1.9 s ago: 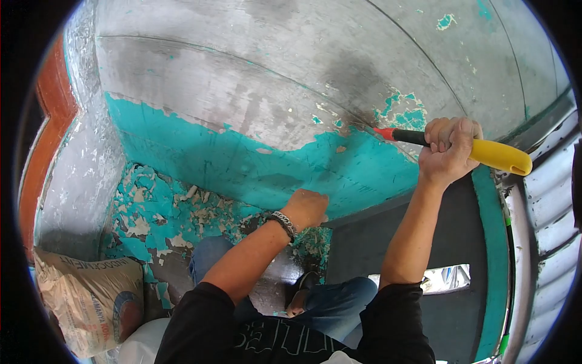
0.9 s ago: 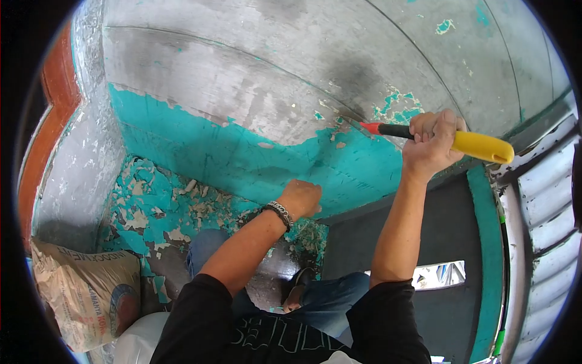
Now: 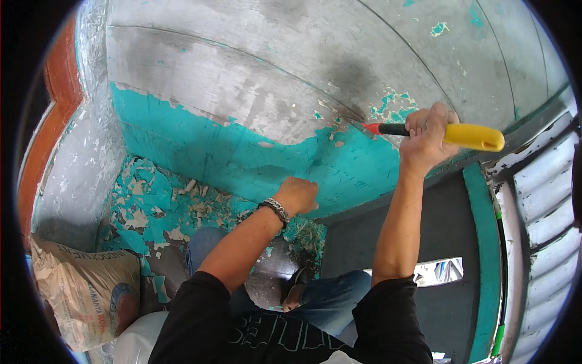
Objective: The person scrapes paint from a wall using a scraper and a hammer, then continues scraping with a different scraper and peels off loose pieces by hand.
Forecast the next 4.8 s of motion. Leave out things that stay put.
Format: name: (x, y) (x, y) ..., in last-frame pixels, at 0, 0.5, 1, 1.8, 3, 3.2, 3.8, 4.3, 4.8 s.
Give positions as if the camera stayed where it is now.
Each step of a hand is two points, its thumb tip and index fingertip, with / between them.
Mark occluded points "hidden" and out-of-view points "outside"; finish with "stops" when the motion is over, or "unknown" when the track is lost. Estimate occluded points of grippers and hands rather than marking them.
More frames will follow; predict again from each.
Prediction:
long paint scraper with yellow and black handle and red head: (408, 130) (403, 130) (389, 125) (406, 134) (397, 145) (393, 141) (354, 141) (372, 127) (289, 188)
left hand: (313, 205)/(307, 191) (314, 204)/(307, 189) (314, 204)/(308, 189) (313, 204)/(307, 189) (314, 205)/(307, 190) (315, 206)/(307, 192) (316, 210)/(308, 195) (320, 208)/(313, 192) (251, 172)/(254, 154)
right hand: (437, 105)/(432, 124) (434, 104)/(428, 126) (422, 98)/(420, 121) (434, 109)/(429, 132) (427, 126)/(420, 145) (415, 119)/(410, 136) (372, 122)/(372, 132) (384, 101)/(384, 112) (260, 207)/(256, 198)

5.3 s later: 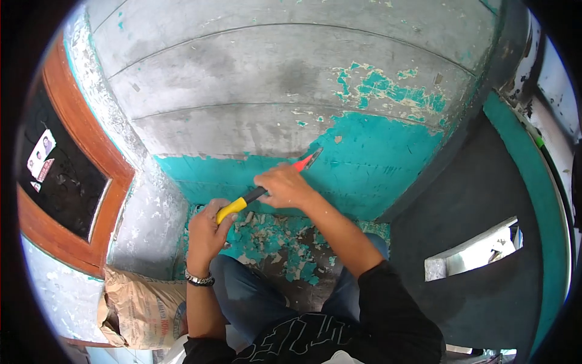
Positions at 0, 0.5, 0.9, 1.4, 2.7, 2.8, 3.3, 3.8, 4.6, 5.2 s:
long paint scraper with yellow and black handle and red head: (262, 190) (245, 165) (242, 161) (254, 165) (333, 124) (352, 122) (334, 141) (334, 146) (318, 149) (264, 185)
left hand: (233, 215)/(227, 207) (199, 169)/(198, 171) (187, 164)/(190, 164) (198, 173)/(200, 169) (232, 162)/(222, 145) (239, 164)/(230, 148) (196, 181)/(189, 170) (196, 182)/(190, 170) (208, 177)/(201, 167) (243, 215)/(239, 199)
right hand: (262, 195)/(266, 187) (253, 167)/(255, 159) (247, 158)/(254, 155) (251, 160)/(266, 159) (308, 125)/(312, 129) (328, 118)/(330, 123) (316, 135)/(319, 143) (315, 141)/(316, 146) (298, 149)/(300, 152) (270, 186)/(272, 179)

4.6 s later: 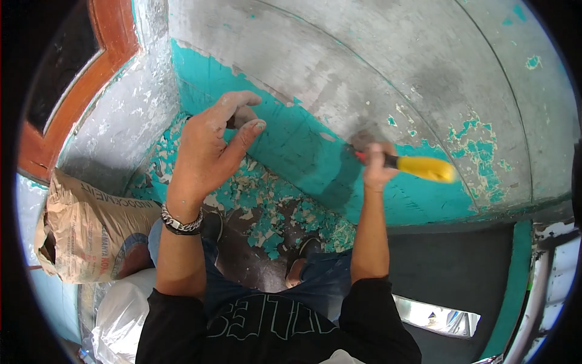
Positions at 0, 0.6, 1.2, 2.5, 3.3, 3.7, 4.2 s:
long paint scraper with yellow and black handle and red head: (392, 162) (314, 166) (337, 146) (322, 155) (345, 186) (320, 174) (310, 161)
left hand: (259, 125)/(255, 101) (276, 198)/(278, 170) (291, 160)/(287, 145) (284, 168)/(282, 152) (315, 195)/(310, 181) (290, 190)/(286, 175) (280, 173)/(274, 160)
right hand: (371, 146)/(369, 149) (314, 166)/(322, 161) (334, 142)/(350, 141) (318, 149)/(325, 148) (344, 170)/(352, 178) (320, 165)/(328, 166) (312, 156)/(320, 158)

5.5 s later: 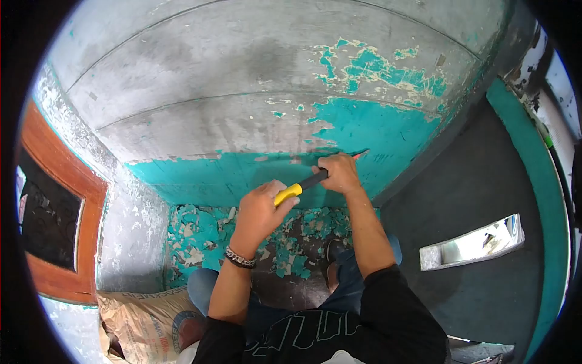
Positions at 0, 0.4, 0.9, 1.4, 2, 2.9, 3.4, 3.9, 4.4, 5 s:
long paint scraper with yellow and black handle and red head: (317, 178) (249, 183) (280, 195) (294, 191) (292, 192) (302, 175) (292, 190) stops
left hand: (291, 198)/(279, 192) (226, 227)/(222, 225) (262, 244)/(265, 252) (296, 232)/(295, 234) (302, 231)/(302, 231) (309, 221)/(303, 220) (302, 234)/(296, 233) (302, 229)/(296, 229) stops
right hand: (313, 170)/(322, 170) (255, 173)/(249, 166) (291, 187)/(286, 182) (294, 181)/(287, 189) (290, 182)/(284, 191) (304, 160)/(295, 173) (291, 181)/(286, 192) stops

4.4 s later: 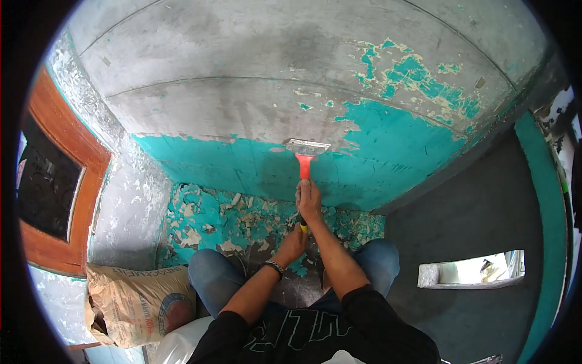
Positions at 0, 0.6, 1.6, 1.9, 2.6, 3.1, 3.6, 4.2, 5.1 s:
long paint scraper with yellow and black handle and red head: (305, 187) (304, 185) (320, 182) (310, 170) (308, 170) (310, 173) (315, 165) (315, 164) (333, 166)
left hand: (307, 230)/(302, 227) (308, 230)/(301, 226) (321, 240)/(312, 224) (312, 223)/(311, 219) (308, 220)/(307, 220) (311, 223)/(310, 221) (313, 218)/(310, 217) (311, 218)/(308, 216) (316, 217)/(308, 212)
right hand: (306, 176)/(299, 186) (305, 175)/(298, 185) (317, 172)/(314, 183) (313, 159)/(303, 171) (309, 159)/(301, 172) (313, 160)/(303, 174) (318, 154)/(308, 166) (319, 154)/(307, 166) (345, 151)/(326, 162)

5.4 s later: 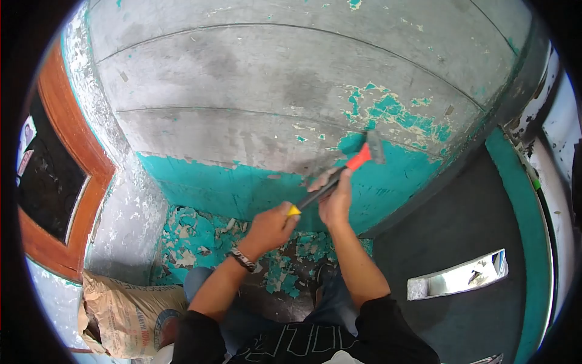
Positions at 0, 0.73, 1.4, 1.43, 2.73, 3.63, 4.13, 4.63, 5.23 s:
long paint scraper with yellow and black handle and red head: (333, 180) (291, 193) (295, 196) (295, 195) (294, 194) (299, 192) (298, 193) (295, 196) (311, 192)
left hand: (296, 216)/(287, 210) (282, 224)/(278, 226) (287, 228)/(285, 227) (287, 228)/(285, 227) (288, 224)/(285, 222) (292, 228)/(289, 227) (292, 226)/(288, 226) (290, 226)/(288, 225) (302, 225)/(297, 224)
right hand: (351, 168)/(331, 171) (294, 184)/(285, 191) (295, 187)/(287, 195) (296, 186)/(288, 194) (297, 182)/(288, 191) (301, 185)/(293, 194) (300, 183)/(292, 192) (298, 183)/(290, 192) (316, 182)/(305, 190)

